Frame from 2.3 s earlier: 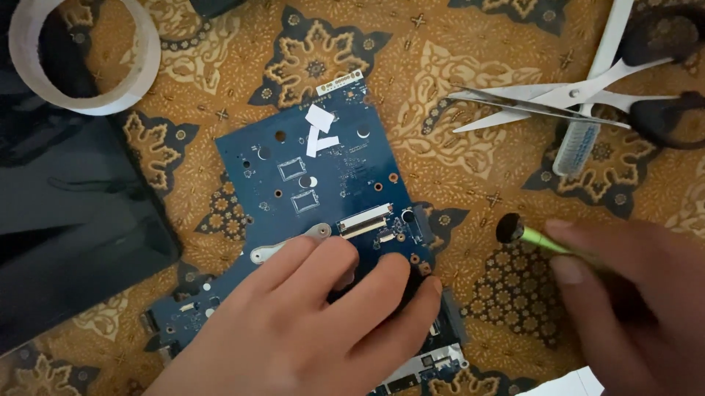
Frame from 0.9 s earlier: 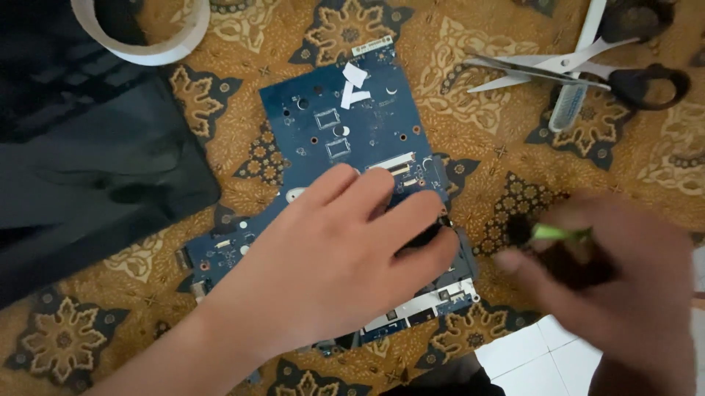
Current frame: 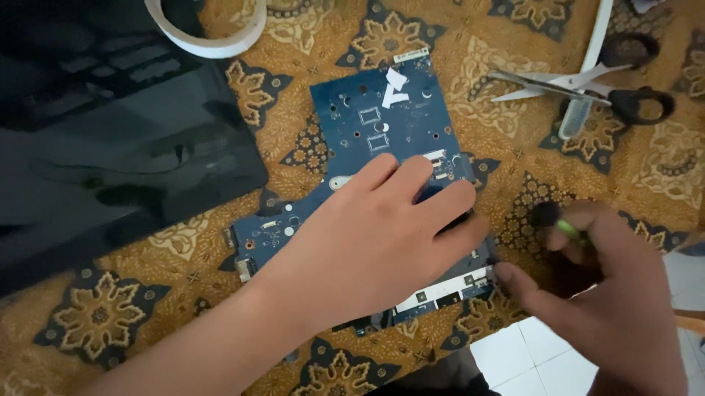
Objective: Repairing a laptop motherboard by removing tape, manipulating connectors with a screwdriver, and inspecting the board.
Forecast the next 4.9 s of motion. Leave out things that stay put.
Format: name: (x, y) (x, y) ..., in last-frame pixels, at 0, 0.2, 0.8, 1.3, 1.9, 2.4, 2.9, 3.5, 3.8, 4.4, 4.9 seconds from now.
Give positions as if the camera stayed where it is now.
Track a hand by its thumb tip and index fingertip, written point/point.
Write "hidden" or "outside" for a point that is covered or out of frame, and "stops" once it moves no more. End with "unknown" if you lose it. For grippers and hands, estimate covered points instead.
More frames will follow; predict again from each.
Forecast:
small green-handled brush: (573, 231) (556, 226) (538, 197) (534, 189) (515, 209) (536, 206) (533, 201) (499, 235) (506, 215) (532, 198) (529, 199)
left hand: (444, 232)/(472, 219) (424, 240)/(455, 221) (412, 270)/(446, 229) (417, 278)/(442, 238) (423, 269)/(439, 230) (421, 268)/(441, 231) (424, 270)/(436, 239) (419, 271)/(428, 246) (418, 272)/(428, 247) (419, 269)/(451, 232) (418, 268)/(448, 228)
right hand: (503, 269)/(556, 255) (569, 231)/(538, 218) (539, 222)/(495, 197) (523, 201)/(487, 193) (517, 223)/(476, 210) (551, 220)/(549, 176) (538, 186)/(537, 176) (469, 247)/(455, 235) (475, 238)/(464, 221) (499, 221)/(484, 195) (510, 205)/(544, 146)

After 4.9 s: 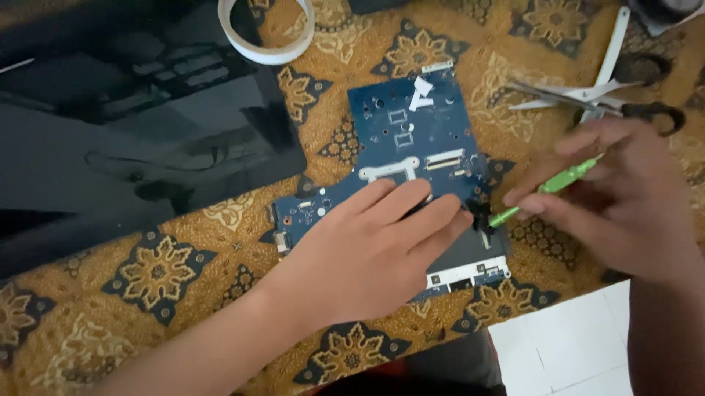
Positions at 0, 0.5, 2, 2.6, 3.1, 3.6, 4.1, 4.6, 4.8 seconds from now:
small green-handled brush: (540, 194) (537, 200) (541, 212) (512, 226) (463, 269) (462, 238) (430, 253) (474, 261) (478, 257)
left hand: (435, 250)/(464, 216) (453, 309)/(462, 219) (447, 307)/(467, 209) (408, 337)/(418, 228) (354, 389)/(382, 290) outside/(402, 295) outside/(397, 304) (380, 371)/(396, 301) outside/(400, 296)
right hand: (522, 200)/(553, 146) (531, 201)/(564, 171) (535, 229)/(558, 219) (531, 243)/(505, 212) (485, 289)/(468, 260) (468, 259)/(470, 238) (439, 287)/(432, 248) (464, 260)/(467, 240) (469, 262)/(466, 249)

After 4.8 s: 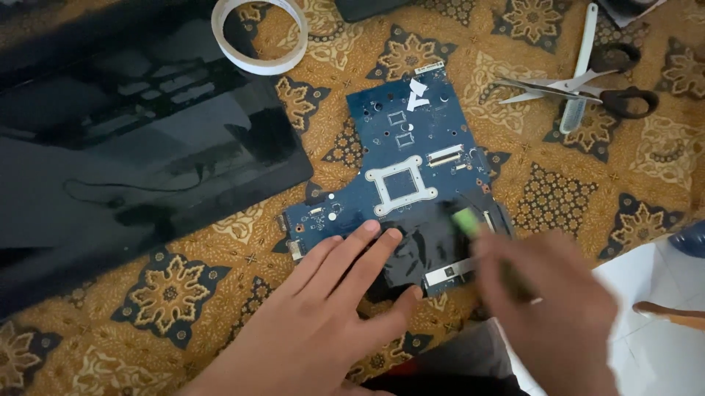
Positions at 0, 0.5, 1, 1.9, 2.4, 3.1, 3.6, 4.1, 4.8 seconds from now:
small green-handled brush: (488, 246) (505, 248) (482, 252) (540, 293) (495, 275) (499, 237) (518, 201) (538, 160) (538, 160)
left hand: outside/(421, 290) (408, 372)/(418, 297) (408, 373)/(412, 299) (406, 376)/(426, 286) (407, 395)/(426, 286) (422, 392)/(415, 301) (390, 339)/(385, 240) (373, 333)/(373, 239) (369, 318)/(365, 233)
right hand: (479, 252)/(476, 240) (494, 250)/(498, 231) (472, 260)/(476, 238) (524, 283)/(521, 272) (487, 288)/(487, 261) (489, 243)/(489, 241) (448, 127)/(431, 82) (424, 98)/(405, 88) (420, 96)/(410, 81)

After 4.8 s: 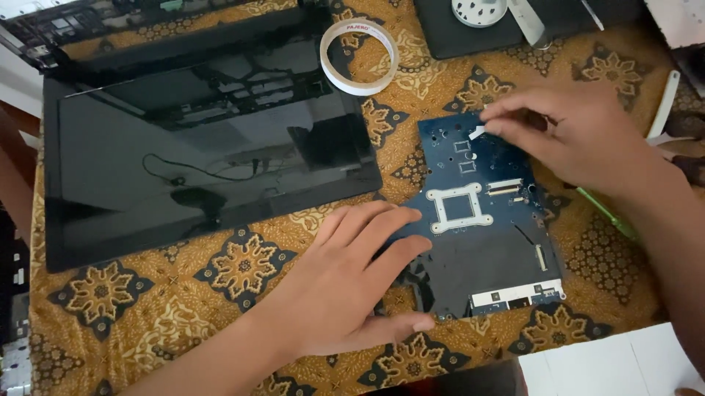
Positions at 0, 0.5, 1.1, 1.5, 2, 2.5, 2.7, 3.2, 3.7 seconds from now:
bunch of white tape backing scraps: (479, 131) (476, 131) (508, 48) outside outside outside outside (530, 3) (526, 6)
left hand: (429, 320)/(428, 246) (430, 316)/(428, 246) (401, 249)/(397, 207) stops
right hand: (492, 131)/(484, 117) (491, 136)/(487, 134) (519, 57)/(521, 46) outside outside outside outside/(544, 3) outside/(538, 6) outside

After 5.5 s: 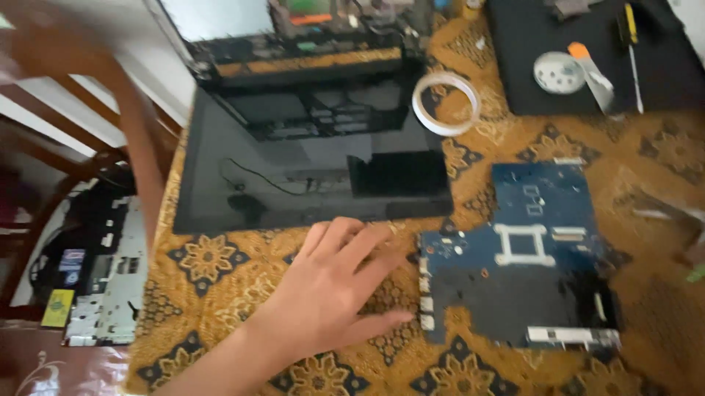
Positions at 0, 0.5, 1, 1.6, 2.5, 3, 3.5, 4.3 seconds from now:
small green-handled brush: (692, 272) (659, 239) (635, 215) (631, 220) (627, 227) (627, 227) (631, 224) (620, 219)
roll of white tape: (446, 103) (446, 103) (446, 103) (446, 103) outside hidden hidden hidden
left hand: (412, 313)/(399, 262) (263, 165)/(255, 150) (271, 173)/(262, 151) (234, 158)/(226, 146) (245, 159)/(233, 149) (240, 149)/(228, 139) (242, 161)/(230, 144) (238, 161)/(227, 146)

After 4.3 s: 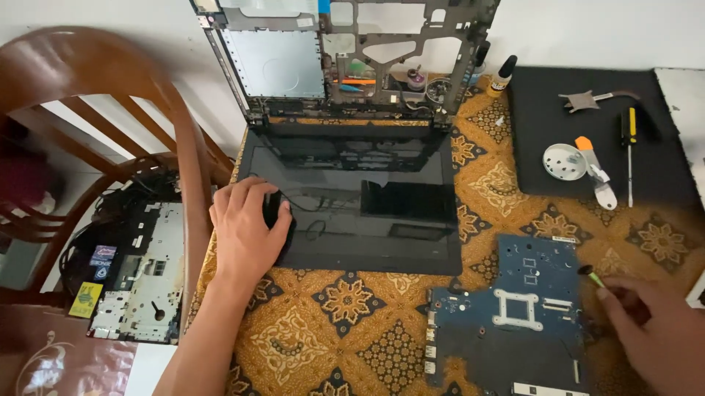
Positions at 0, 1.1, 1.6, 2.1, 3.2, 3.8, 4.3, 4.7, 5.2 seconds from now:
blue laptop motherboard: (521, 317) (521, 317) (518, 318) (512, 314) (520, 289) (504, 285) (498, 284) (490, 282) (486, 282)
left hand: (282, 204)/(274, 189) (311, 221)/(309, 213) (445, 335)/(420, 296) (415, 331)/(402, 278) (379, 328)/(365, 266) (357, 327)/(335, 265) (355, 328)/(334, 267) (348, 324)/(326, 264) (339, 330)/(313, 270)
right hand: (605, 293)/(604, 284) (592, 293)/(609, 286) (551, 307)/(584, 302) (575, 327)/(582, 322) (617, 362)/(636, 271) (575, 391)/(633, 265) outside/(621, 259) (570, 391)/(622, 266) outside/(628, 263)

